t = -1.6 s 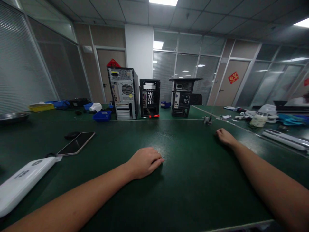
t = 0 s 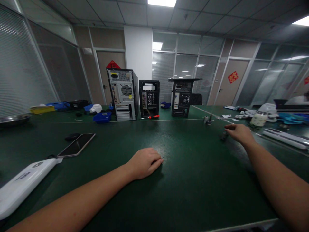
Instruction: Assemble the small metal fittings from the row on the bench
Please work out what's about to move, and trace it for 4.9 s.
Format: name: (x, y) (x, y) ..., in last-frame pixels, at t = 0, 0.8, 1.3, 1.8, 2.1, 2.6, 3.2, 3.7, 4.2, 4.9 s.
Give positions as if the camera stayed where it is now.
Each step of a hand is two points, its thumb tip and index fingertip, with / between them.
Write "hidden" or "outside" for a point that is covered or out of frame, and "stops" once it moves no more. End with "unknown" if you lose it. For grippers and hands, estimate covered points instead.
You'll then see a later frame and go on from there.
small dark metal cylindrical fitting: (224, 137) (222, 137) (222, 137) (223, 136) (223, 136) (224, 136) (225, 136) (215, 127) (170, 149) (167, 154)
left hand: (162, 161)/(158, 165) (162, 161)/(159, 164) (162, 161)/(158, 165) (162, 161)/(158, 165) (162, 161)/(159, 165) (164, 162)/(160, 165) (165, 162)/(161, 166) (162, 161)/(159, 164) (162, 157)/(163, 158) (162, 154)/(160, 159)
right hand: (227, 130)/(226, 128) (224, 131)/(226, 131) (223, 131)/(224, 130) (223, 130)/(224, 130) (223, 131)/(224, 130) (223, 132)/(225, 132) (225, 132)/(225, 132) (214, 124)/(212, 124) (169, 154)/(167, 150) (164, 158)/(162, 154)

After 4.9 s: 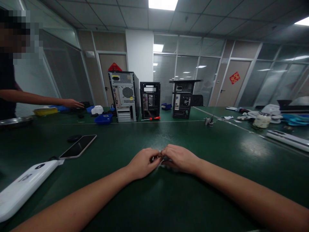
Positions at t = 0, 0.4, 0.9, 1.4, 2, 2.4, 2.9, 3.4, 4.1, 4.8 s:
small dark metal cylindrical fitting: (167, 159) (176, 139) (173, 157) (196, 149) (214, 142) (224, 139) (223, 138) (224, 139) (222, 138) (221, 138)
left hand: (161, 159)/(160, 163) (161, 160)/(163, 160) (163, 158)/(162, 165) (163, 160)/(166, 160) (162, 162)/(166, 160) (162, 161)/(165, 160) (162, 161)/(166, 161) (163, 162)/(165, 163) (162, 162)/(164, 164) (163, 163)/(164, 166)
right hand: (163, 163)/(161, 158) (174, 142)/(171, 137) (165, 161)/(165, 158) (191, 131)/(190, 132) (216, 130)/(217, 132) (224, 128)/(224, 127) (224, 134)/(225, 133) stops

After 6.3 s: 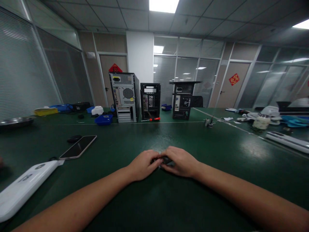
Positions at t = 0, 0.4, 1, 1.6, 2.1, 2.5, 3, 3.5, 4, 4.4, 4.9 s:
small dark metal cylindrical fitting: (167, 160) (174, 147) (173, 158) (200, 149) (215, 144) (226, 141) stops
left hand: (162, 161)/(161, 165) (165, 156)/(163, 159) (166, 158)/(165, 165) (163, 162)/(167, 162) (163, 164)/(167, 165) (164, 164)/(167, 166) (164, 165)/(167, 166) (164, 165)/(167, 166) (164, 165)/(167, 167) (164, 165)/(167, 168) (166, 167)/(169, 169)
right hand: (163, 166)/(160, 159) (172, 152)/(170, 145) (167, 162)/(166, 158) (194, 132)/(193, 133) (219, 133)/(218, 137) (228, 126)/(227, 132) (227, 134)/(229, 133) (228, 135)/(228, 133) (226, 136)/(227, 135) stops

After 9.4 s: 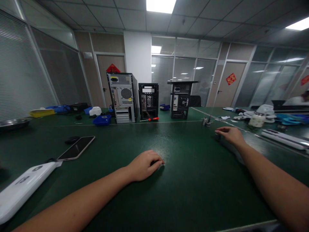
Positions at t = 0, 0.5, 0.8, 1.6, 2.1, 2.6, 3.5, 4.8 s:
small dark metal cylindrical fitting: (218, 137) (220, 138) (218, 137) (179, 141) (165, 155) (172, 138) (166, 157) hidden
left hand: (162, 163)/(165, 165) (162, 164)/(165, 165) (163, 164)/(165, 166) (159, 158)/(161, 159) (159, 158)/(159, 157) (159, 158)/(159, 157) (162, 159)/(159, 162) (161, 161)/(160, 165)
right hand: (216, 131)/(217, 131) (217, 133)/(218, 133) (215, 134)/(215, 132) (176, 144)/(171, 137) (165, 160)/(158, 153) (173, 143)/(167, 137) (164, 161)/(164, 158) unknown

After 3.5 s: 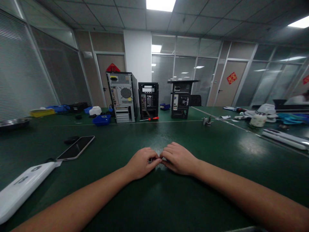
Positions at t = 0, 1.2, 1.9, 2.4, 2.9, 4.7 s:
small dark metal cylindrical fitting: (164, 159) hidden (232, 141) stops

